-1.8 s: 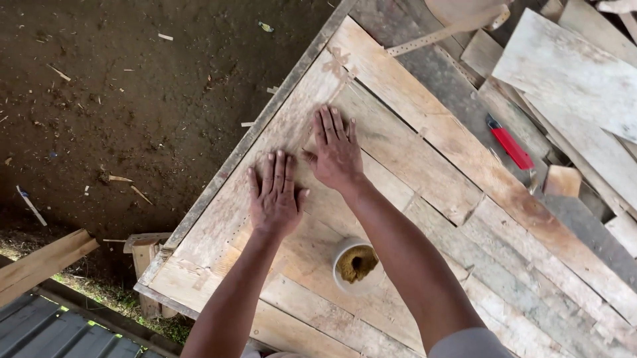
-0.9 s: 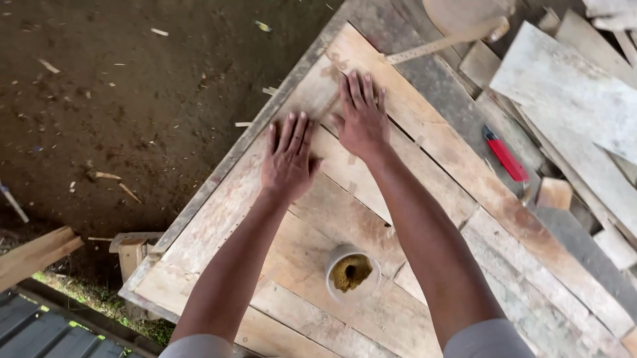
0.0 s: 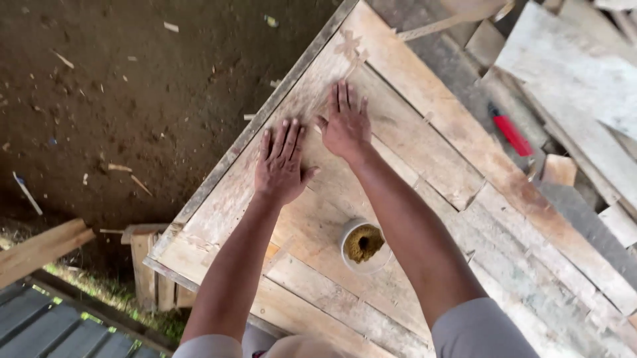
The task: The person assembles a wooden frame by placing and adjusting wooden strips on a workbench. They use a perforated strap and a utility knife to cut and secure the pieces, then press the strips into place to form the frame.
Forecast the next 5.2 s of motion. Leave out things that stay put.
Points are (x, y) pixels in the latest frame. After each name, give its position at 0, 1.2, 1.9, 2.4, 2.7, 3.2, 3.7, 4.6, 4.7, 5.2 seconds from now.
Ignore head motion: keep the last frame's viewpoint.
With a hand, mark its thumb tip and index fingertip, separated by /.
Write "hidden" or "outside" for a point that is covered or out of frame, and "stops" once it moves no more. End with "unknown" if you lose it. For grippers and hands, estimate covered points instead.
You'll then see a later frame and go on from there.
left hand: (320, 169)/(303, 128) (288, 218)/(263, 182) (270, 237)/(248, 202) (261, 246)/(240, 214) (255, 257)/(234, 223) (245, 284)/(223, 249) (240, 293)/(218, 261) (234, 303)/(216, 276) (229, 290)/(221, 275) (302, 191)/(291, 157)
right hand: (313, 118)/(334, 87) (276, 179)/(293, 144) (264, 202)/(272, 167) (260, 208)/(267, 175) (254, 213)/(259, 182) (239, 239)/(241, 206) (229, 256)/(230, 222) (214, 273)/(206, 249) (221, 268)/(216, 246) (307, 163)/(299, 146)

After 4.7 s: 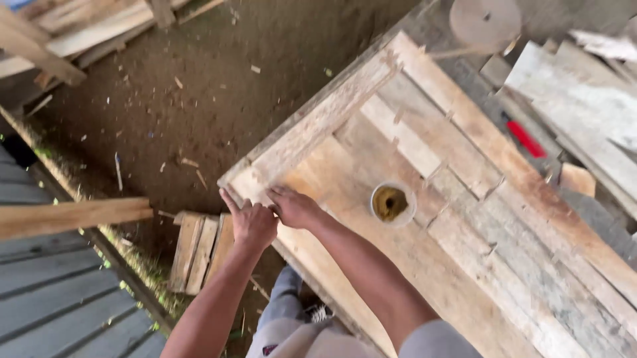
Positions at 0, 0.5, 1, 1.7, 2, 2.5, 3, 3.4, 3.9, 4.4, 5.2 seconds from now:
plastic cup with yellow-brown sponge: (392, 204) (392, 204) (392, 204) (392, 204) (392, 204) (406, 196) (463, 139) (510, 78) (499, 87) stops
red utility knife with black tip: (524, 137) (524, 137) (524, 137) (524, 137) (524, 137) (524, 137) (524, 137) (524, 137) (516, 134) (531, 105) (441, 111)
left hand: (275, 217)/(269, 212) (340, 154)/(334, 129) (339, 151)/(333, 128) (337, 147)/(338, 122) (371, 147)/(372, 142) (401, 183)/(391, 189) (462, 123)/(456, 120) (501, 81)/(493, 65) (449, 56)/(454, 39) (473, 55)/(481, 35) (421, 107)/(418, 113)
right hand: (270, 207)/(268, 193) (346, 138)/(341, 125) (353, 135)/(345, 124) (355, 142)/(346, 130) (419, 160)/(423, 144) (410, 194)/(412, 184) (473, 141)/(472, 139) (524, 97)/(518, 99) (511, 140)/(527, 131) (525, 112)/(538, 106) (441, 116)/(442, 112)

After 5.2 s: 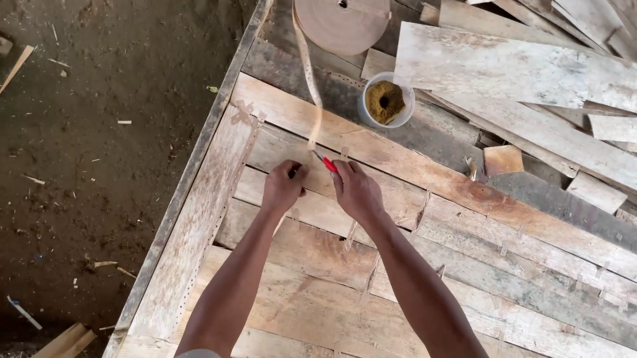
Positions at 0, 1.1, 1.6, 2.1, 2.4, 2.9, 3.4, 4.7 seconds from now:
plastic cup with yellow-brown sponge: (386, 100) (386, 100) (386, 100) (386, 100) (386, 100) (386, 100) (386, 104) (401, 207)
red utility knife with black tip: (330, 165) (343, 177) (422, 144) stops
roll of perforated paper tape: (342, 10) (339, 28) stops
short strip of perforated paper tape: hidden (299, 176) (329, 194) (352, 207) (358, 226) (372, 219) (391, 205) (410, 261)
left hand: (305, 168)/(307, 170) (292, 183)/(302, 179) (325, 192)/(331, 177) (348, 201)/(345, 199) (359, 207)/(358, 205) (383, 201)/(383, 195) (381, 137)/(386, 128) (393, 235)/(397, 226)
right hand: (332, 174)/(332, 164) (345, 185)/(344, 175) (416, 154)/(429, 140) (396, 158)/(398, 153) (369, 204)/(360, 188) (383, 207)/(378, 207) (409, 183)/(405, 183) (439, 245)/(434, 238)

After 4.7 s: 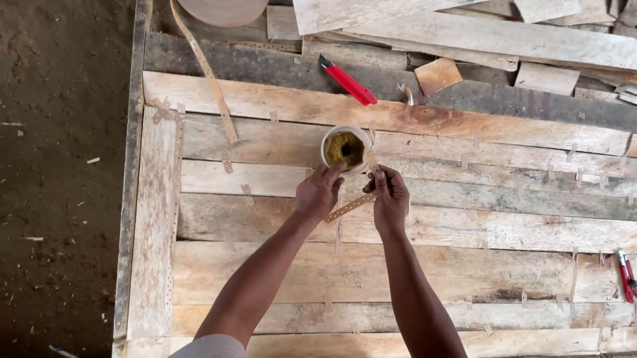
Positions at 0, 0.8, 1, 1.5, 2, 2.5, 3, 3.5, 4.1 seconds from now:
short strip of perforated paper tape: (360, 197) (344, 165) (343, 164) (339, 164) (342, 166) (327, 194) (193, 234) (172, 236) (173, 229)
left hand: (343, 179)/(344, 169) (341, 184)/(340, 153) (340, 176)/(338, 147) (340, 183)/(340, 151) (336, 184)/(332, 151) (247, 207)/(217, 186) (206, 244)/(173, 225) (195, 246)/(162, 233) (190, 248)/(169, 225)
right hand: (382, 173)/(378, 168) (349, 165)/(346, 162) (348, 162)/(346, 158) (340, 162)/(339, 162) (344, 169)/(348, 171) (326, 191)/(322, 183) (198, 227)/(191, 228) (177, 231)/(172, 228) (180, 229)/(171, 228)

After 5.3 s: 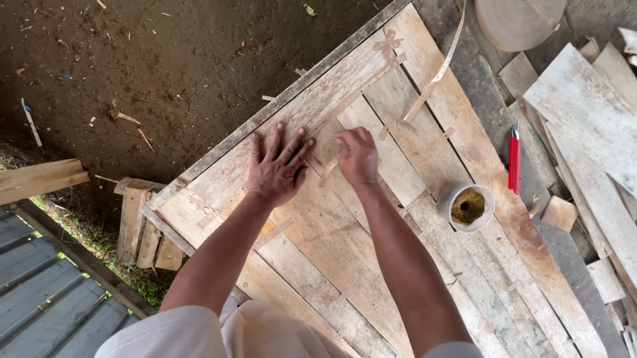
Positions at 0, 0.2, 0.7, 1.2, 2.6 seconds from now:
short strip of perforated paper tape: (329, 164) (325, 149) (307, 161) (308, 172) (339, 319)
left hand: (306, 170)/(314, 138) (306, 170)/(310, 135) (308, 166)/(307, 131) (309, 167)/(302, 131) (341, 329)/(345, 314)
right hand: (339, 138)/(334, 139) (337, 144)/(331, 133) (323, 159)/(314, 145) (320, 165)/(314, 146) (348, 329)/(346, 332)

